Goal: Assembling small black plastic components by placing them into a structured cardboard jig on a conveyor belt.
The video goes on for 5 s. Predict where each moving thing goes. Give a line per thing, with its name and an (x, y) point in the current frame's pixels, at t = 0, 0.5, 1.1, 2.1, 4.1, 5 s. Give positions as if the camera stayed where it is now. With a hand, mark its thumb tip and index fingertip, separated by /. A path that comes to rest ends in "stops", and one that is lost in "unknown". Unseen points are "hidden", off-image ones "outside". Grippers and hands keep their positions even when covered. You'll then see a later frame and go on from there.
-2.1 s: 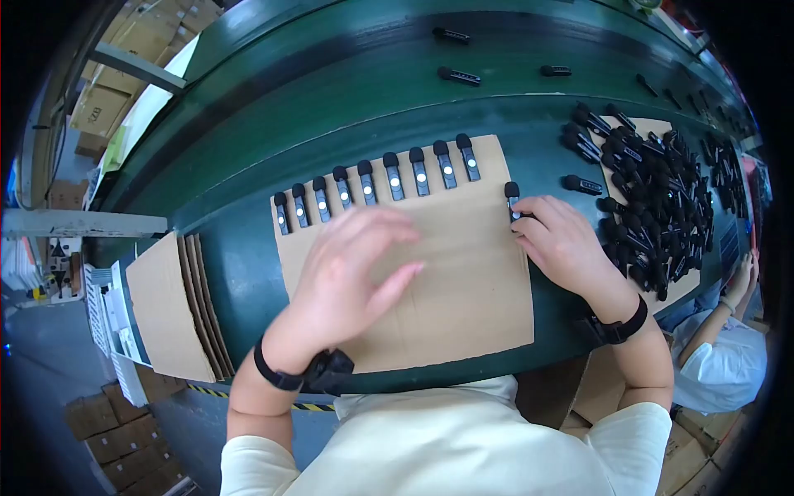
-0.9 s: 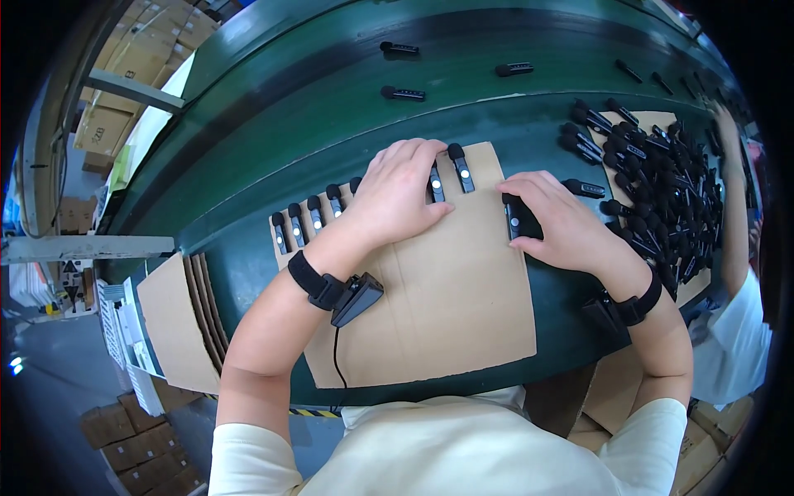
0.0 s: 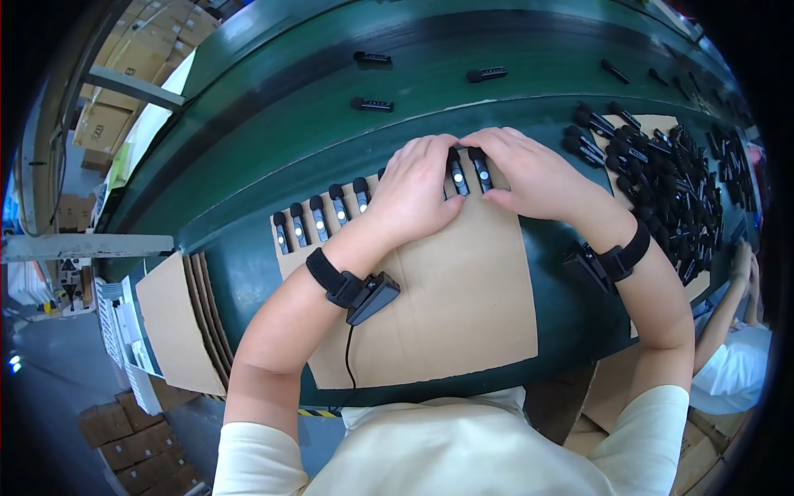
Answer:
small black microphone: (372, 104) (372, 104) (372, 104) (406, 306) (313, 268) (290, 278)
small black microphone: (372, 58) (372, 58) (372, 58) (372, 58) (372, 58) (257, 117)
left hand: (457, 195)/(455, 141) (459, 196)/(452, 136) (314, 131)/(313, 110) (353, 335)/(342, 315) (325, 342)/(314, 332) (233, 128)/(232, 115)
right hand: (492, 193)/(467, 146) (492, 191)/(465, 140) (493, 283)/(466, 234) (382, 332)/(363, 308) (330, 294)/(312, 283) (395, 287)/(373, 267)

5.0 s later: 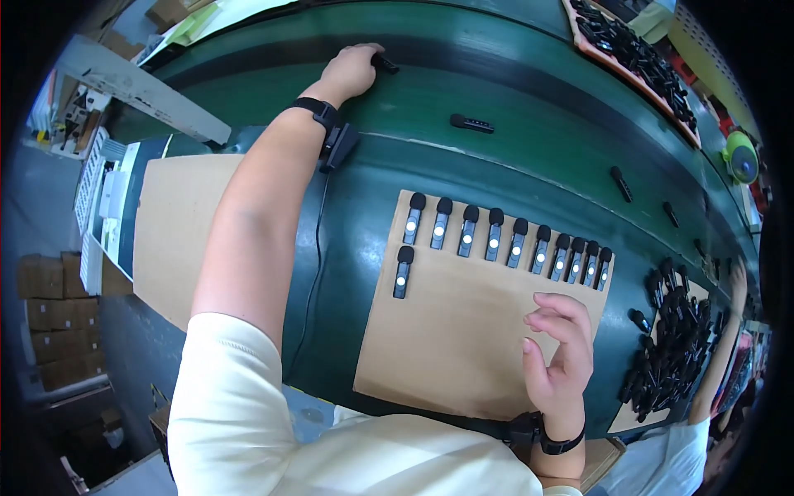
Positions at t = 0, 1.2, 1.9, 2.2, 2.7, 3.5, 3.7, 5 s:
small black microphone: (385, 62) (548, 320) (506, 381) (510, 389) (512, 393) (488, 372) (469, 376) (453, 280)
small black microphone: (473, 123) (414, 108) (424, 372) (441, 394) (444, 396) (452, 377) (451, 375) (432, 265)
left hand: (372, 58)/(379, 45) (408, 112)/(406, 95) (417, 373)/(419, 350) (432, 392)/(439, 371) (436, 395)/(442, 378) (438, 371)/(454, 357) (439, 367)/(454, 354) (428, 312)/(434, 296)
right hand: (524, 340)/(532, 321) (536, 333)/(553, 311) (491, 389)/(506, 373) (492, 395)/(510, 380) (495, 397)/(510, 384) (492, 375)/(499, 362) (470, 371)/(479, 356) (457, 308)/(456, 295)

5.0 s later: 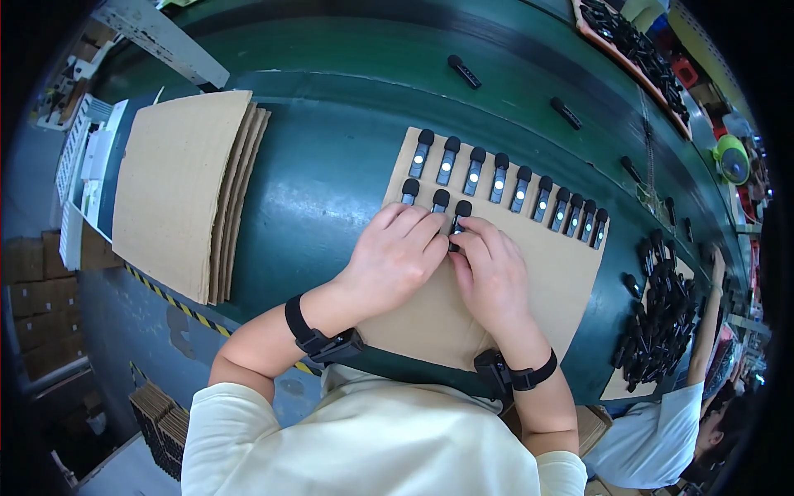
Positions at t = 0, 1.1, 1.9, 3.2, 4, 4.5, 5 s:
small black microphone: (464, 71) (464, 71) (380, 55) (586, 286) (543, 339) (551, 345) (553, 340)
small black microphone: (566, 113) (566, 113) (566, 113) (448, 44) (473, 323) (481, 330) (483, 322)
left hand: (431, 257)/(437, 240) (411, 357)/(436, 304) (370, 49)/(376, 38) (431, 53)/(431, 41) (451, 330)/(463, 305) (457, 337)/(472, 313) (465, 326)/(484, 304)
right hand: (458, 256)/(459, 241) (553, 217)/(555, 190) (551, 262)/(558, 235) (568, 298)/(587, 273) (510, 342)/(528, 322) (515, 343)/(533, 325) (525, 340)/(542, 319)

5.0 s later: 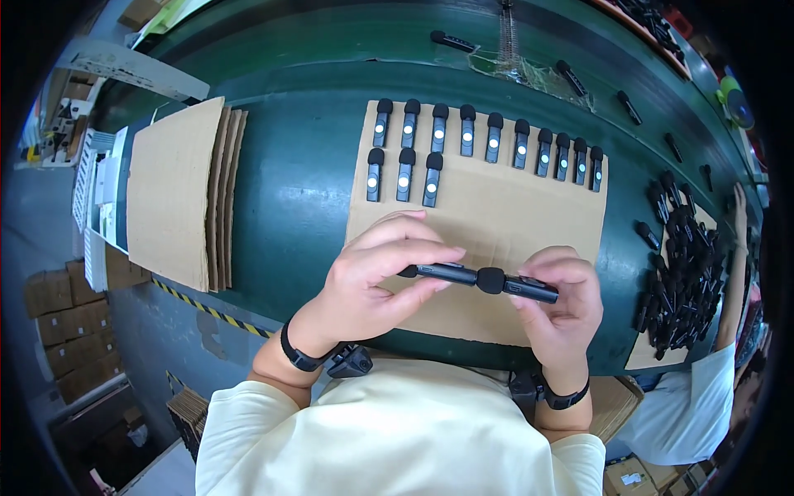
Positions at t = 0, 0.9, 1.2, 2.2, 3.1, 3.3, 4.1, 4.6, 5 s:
small black microphone: (516, 285) (490, 227) (486, 200) (486, 185) stops
small black microphone: (438, 272) (460, 232) (463, 193) (461, 180) stops
small black microphone: (453, 42) (453, 42) (453, 42) (453, 42) (500, 166) (523, 187) (540, 235) (525, 275) (534, 285)
small black microphone: (571, 78) (571, 78) (571, 78) (571, 78) (571, 78) (571, 78) (420, 76) (439, 264) (447, 272)
left hand: (439, 284)/(450, 256) (450, 243)/(461, 224) (453, 241)/(461, 229) (416, 145)/(415, 131) (460, 143)/(475, 122) (458, 106)/(469, 85) (412, 94)/(421, 72) (433, 285)/(439, 251) (441, 294)/(446, 257)
right hand: (510, 297)/(525, 270) (497, 239)/(503, 218) (496, 237)/(493, 222) (504, 239)/(504, 217) (493, 192)/(504, 149) (507, 208)/(518, 166) (527, 257)/(544, 231) (500, 293)/(521, 264) (506, 297)/(525, 272)

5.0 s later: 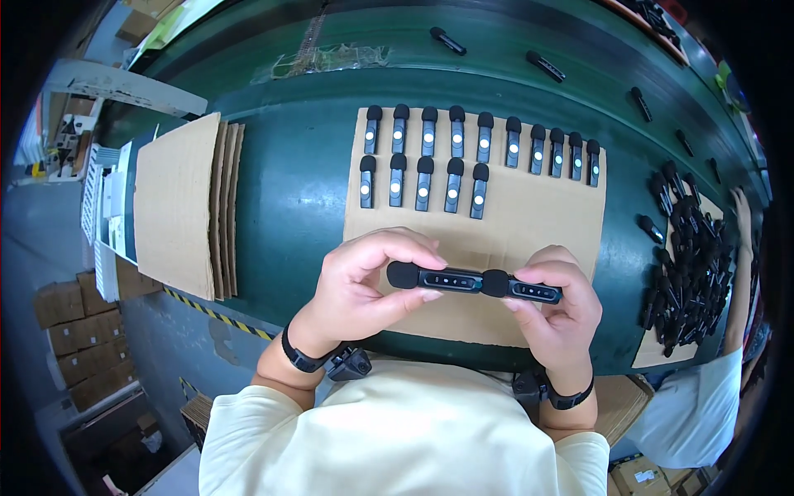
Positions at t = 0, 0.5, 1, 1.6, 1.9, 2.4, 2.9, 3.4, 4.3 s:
small black microphone: (521, 289) (522, 281) (504, 270) (530, 220) (531, 212) (531, 199) stops
small black microphone: (434, 278) (436, 268) (459, 270) (504, 234) (503, 200) (503, 182) (503, 195) stops
small black microphone: (448, 41) (448, 41) (448, 41) (448, 41) (448, 41) (448, 41) (380, 34) (344, 35) (525, 247)
small black microphone: (546, 66) (546, 66) (546, 66) (546, 66) (546, 66) (546, 66) (546, 66) (546, 66) (360, 42)
left hand: (434, 298)/(437, 262) (439, 289)/(444, 253) (446, 278)/(461, 258) (487, 242)/(501, 224) (501, 252)/(509, 236) (503, 238)/(507, 222) (354, 68)/(354, 63) (340, 40)/(339, 29) (352, 48)/(353, 37)
right hand: (501, 300)/(518, 274) (508, 296)/(526, 273) (503, 289)/(511, 265) (535, 237)/(539, 220) (538, 246)/(539, 236) (534, 237)/(534, 227) (547, 269)/(554, 253) (539, 257)/(545, 235) (526, 273)/(532, 245)

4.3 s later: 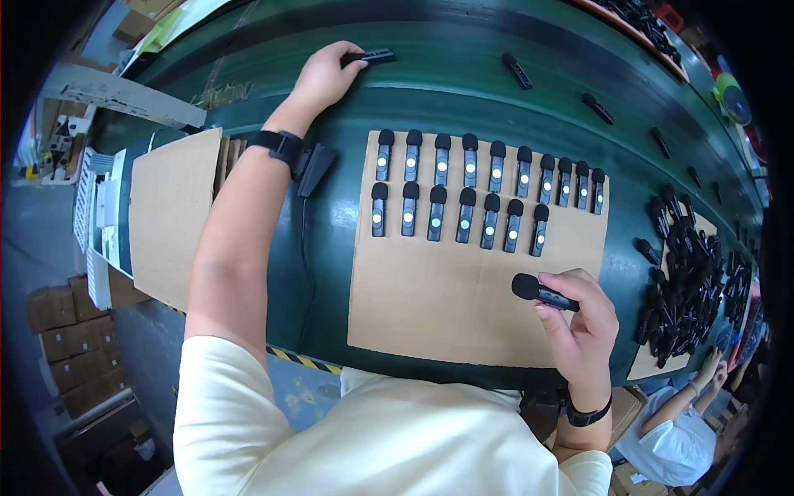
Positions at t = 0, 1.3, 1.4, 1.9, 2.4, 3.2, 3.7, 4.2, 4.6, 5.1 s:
small black microphone: (545, 293) (527, 325) (526, 325) (528, 322) (534, 323) (559, 310) (580, 254) (576, 236) stops
small black microphone: (368, 57) (455, 315) (454, 313) (456, 312) (463, 309) (537, 308) (562, 242) (560, 224) (565, 221) (558, 232)
small black microphone: (517, 71) (517, 71) (517, 71) (517, 71) (517, 71) (517, 71) (517, 71) (517, 71) (517, 71) (387, 56)
left hand: (360, 63)/(361, 50) (442, 318)/(451, 292) (440, 319)/(450, 294) (444, 321)/(451, 294) (452, 313)/(466, 291) (515, 312)/(535, 297) (548, 288)/(559, 274) (550, 272)/(556, 258) (548, 270)/(558, 260) (302, 62)/(310, 51)
right hand: (535, 304)/(543, 279) (507, 330)/(521, 306) (507, 330)/(521, 307) (508, 326)/(520, 305) (525, 327)/(541, 307) (545, 314)/(557, 297) (579, 281)/(586, 271) (574, 269)/(578, 260) (575, 266)/(580, 254) (593, 310)/(603, 295)

